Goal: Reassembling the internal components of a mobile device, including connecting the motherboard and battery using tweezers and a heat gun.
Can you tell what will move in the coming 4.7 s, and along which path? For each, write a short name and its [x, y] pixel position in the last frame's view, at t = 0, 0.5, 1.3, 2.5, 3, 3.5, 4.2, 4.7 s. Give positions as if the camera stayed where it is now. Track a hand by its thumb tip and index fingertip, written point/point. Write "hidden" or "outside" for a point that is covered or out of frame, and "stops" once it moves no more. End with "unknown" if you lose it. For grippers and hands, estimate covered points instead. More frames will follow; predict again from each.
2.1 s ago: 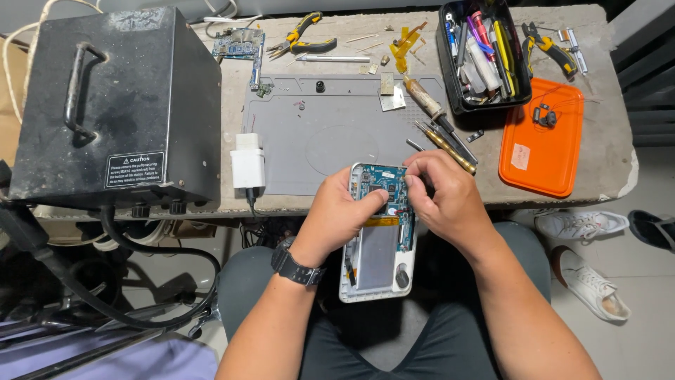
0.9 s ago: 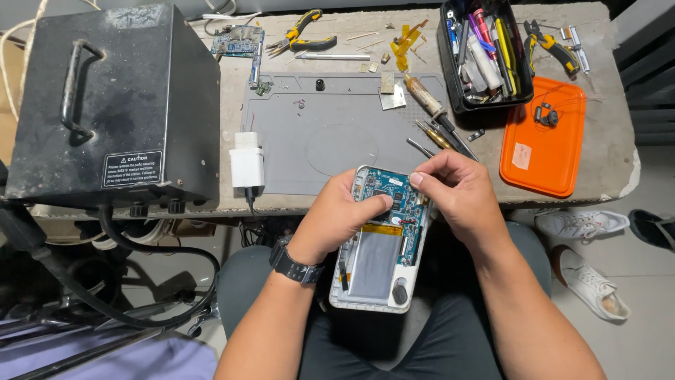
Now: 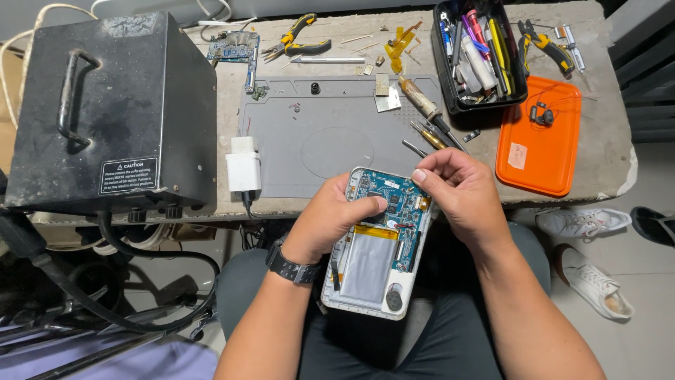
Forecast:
white tablet with open back: [376, 243] [375, 243] [355, 194] [330, 177] [332, 177] [329, 176] [384, 187] [325, 159]
small black oval speaker: [393, 300] [393, 300] [393, 300] [373, 212] [387, 193] [380, 207] stops
left hand: [384, 203]/[386, 189] [385, 203]/[385, 190] [332, 146]/[336, 150] [295, 134]/[303, 137] [298, 134]/[304, 138] [294, 133]/[300, 136] [374, 184]/[346, 144] [271, 140]/[368, 136]
right hand: [414, 172]/[417, 164] [413, 172]/[418, 163] [409, 183]/[377, 184] [390, 199]/[385, 188] [401, 183]/[391, 178] [402, 204]/[402, 189] [425, 160]/[422, 139] [473, 166]/[438, 158]

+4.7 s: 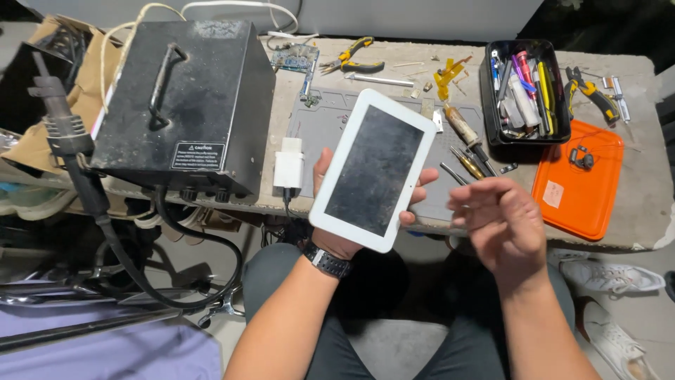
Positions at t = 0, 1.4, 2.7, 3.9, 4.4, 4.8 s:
white tablet with open back: [373, 170] [387, 163] [393, 176] [391, 171] stops
metal tweezers: [455, 175] [457, 180] [496, 170] [464, 190] [490, 173] [478, 173]
left hand: [327, 145]/[417, 155] [330, 156]/[426, 145] [392, 218]/[416, 143] [388, 223]/[417, 136] [392, 224]/[410, 129] [392, 223]/[406, 132]
right hand: [513, 197]/[479, 185] [466, 186]/[454, 179] [502, 170]/[502, 162] [451, 198]/[460, 187] [476, 178]/[487, 170] [463, 177]/[475, 169]

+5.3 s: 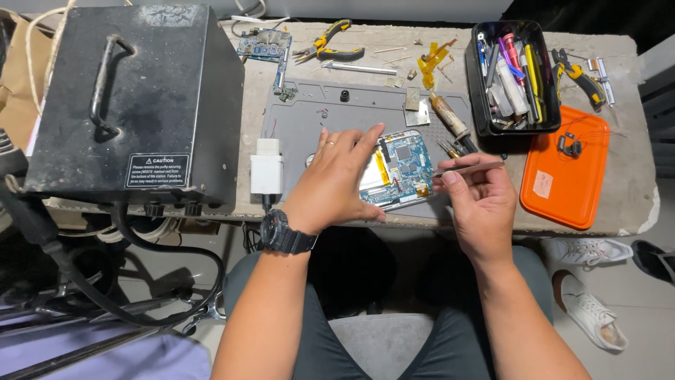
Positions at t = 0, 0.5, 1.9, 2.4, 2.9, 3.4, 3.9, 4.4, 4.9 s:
white tablet with open back: [372, 174] [387, 174] [389, 176] [390, 176] [388, 177] [385, 179] [382, 183] [382, 187] [375, 186]
metal tweezers: [466, 170] [488, 165] [449, 166] [449, 165] [480, 162] [478, 161] [471, 164] [477, 161] [490, 161]
left hand: [381, 221]/[377, 130] [379, 227]/[405, 129] [377, 232]/[400, 132] [377, 233]/[399, 132] [380, 234]/[399, 128] [380, 229]/[392, 127] [382, 225]/[387, 128] [397, 225]/[382, 136] [367, 163]/[362, 137]
right hand: [450, 169]/[461, 161] [459, 160]/[479, 158] [426, 164]/[442, 162] [427, 163]/[443, 163] [457, 155]/[476, 155] [459, 157]/[474, 153] [455, 163]/[468, 155] [460, 160]/[473, 152] [477, 158]/[488, 151]

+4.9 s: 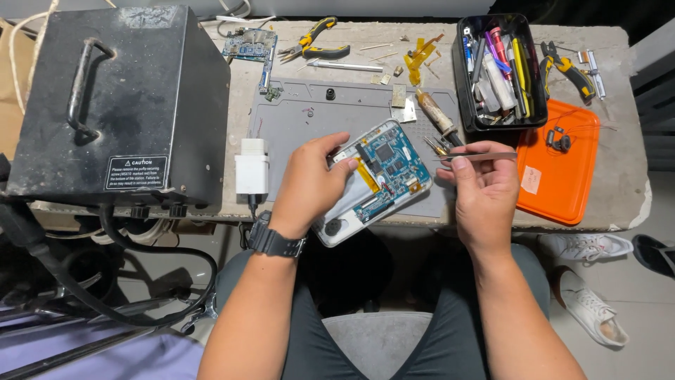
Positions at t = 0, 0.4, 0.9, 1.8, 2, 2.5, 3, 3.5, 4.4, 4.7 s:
white tablet with open back: [361, 184] [370, 157] [381, 181] [373, 185] [373, 189] [381, 188] stops
metal tweezers: [475, 157] [486, 155] [449, 164] [426, 168] [401, 181] [429, 166] [430, 173] [411, 178] [402, 168] [394, 163]
left hand: [352, 161]/[347, 135] [352, 146]/[346, 139] [362, 185]/[339, 171] [362, 201]/[330, 186] [359, 198]/[341, 191] [355, 172]/[355, 170] [350, 169]/[351, 175] [358, 166]/[354, 168] stops
right hand: [462, 155]/[473, 147] [477, 152]/[485, 145] [431, 164]/[440, 154] [407, 167]/[418, 159] [384, 179]/[391, 173] [411, 162]/[420, 158] [412, 170]/[422, 162] [392, 176]/[398, 169] [390, 173]/[396, 161] [384, 166]/[395, 156]

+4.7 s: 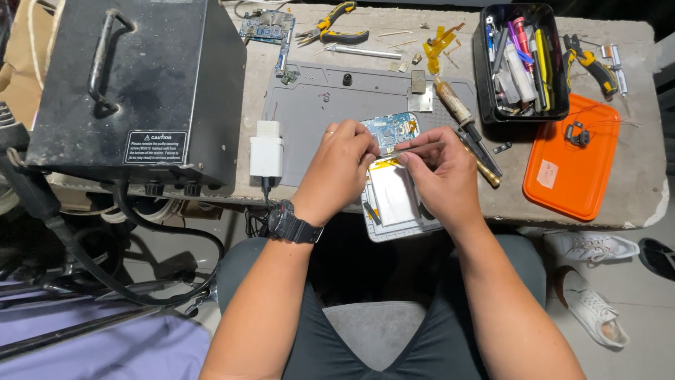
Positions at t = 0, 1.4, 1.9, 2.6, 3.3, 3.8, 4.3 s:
metal tweezers: [412, 150] [414, 149] [413, 150] [419, 148] [421, 148] [423, 146] [436, 138]
left hand: [372, 154]/[374, 156] [368, 154]/[368, 157] [359, 157]/[361, 160] [356, 165]/[352, 164] [358, 157]/[356, 161] stops
right hand: [402, 153]/[413, 143] [401, 152]/[415, 143] [400, 155]/[413, 144] [404, 152]/[412, 142] [409, 151]/[414, 142] [411, 149]/[416, 142] [423, 139]/[434, 128]

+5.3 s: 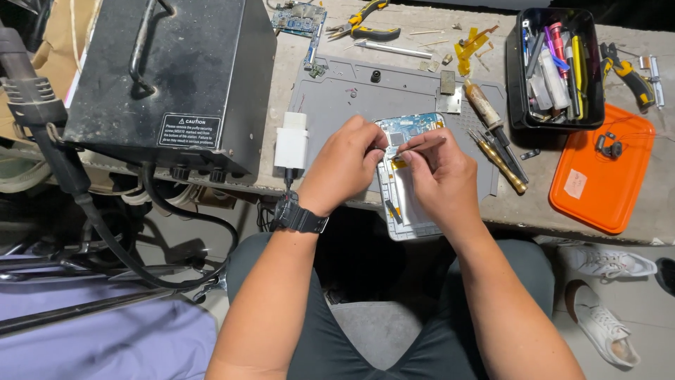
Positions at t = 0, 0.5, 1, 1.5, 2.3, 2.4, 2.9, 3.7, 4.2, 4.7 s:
white tablet with open back: [413, 176] [411, 176] [412, 176] [411, 175] [418, 177] [417, 177] [416, 172] [431, 171] [424, 171] [418, 176]
metal tweezers: [420, 147] [415, 147] [425, 143] [420, 144] [455, 151] [451, 164] [453, 191] [447, 207] [448, 189] hidden
left hand: [381, 154]/[380, 149] [381, 153]/[382, 150] [381, 153]/[381, 150] [381, 153]/[381, 151] [380, 142]/[382, 121] [381, 142]/[382, 118] [381, 123]/[382, 103] [402, 112]/[401, 98] [408, 158]/[399, 102] [397, 171]/[397, 97]
right hand: [410, 151]/[414, 146] [405, 151]/[408, 148] [418, 146]/[419, 144] [414, 147]/[415, 146] [442, 152]/[451, 146] [431, 162]/[442, 157] [428, 177]/[436, 175] [426, 193]/[433, 192] [430, 174]/[437, 176] [427, 168]/[422, 150]

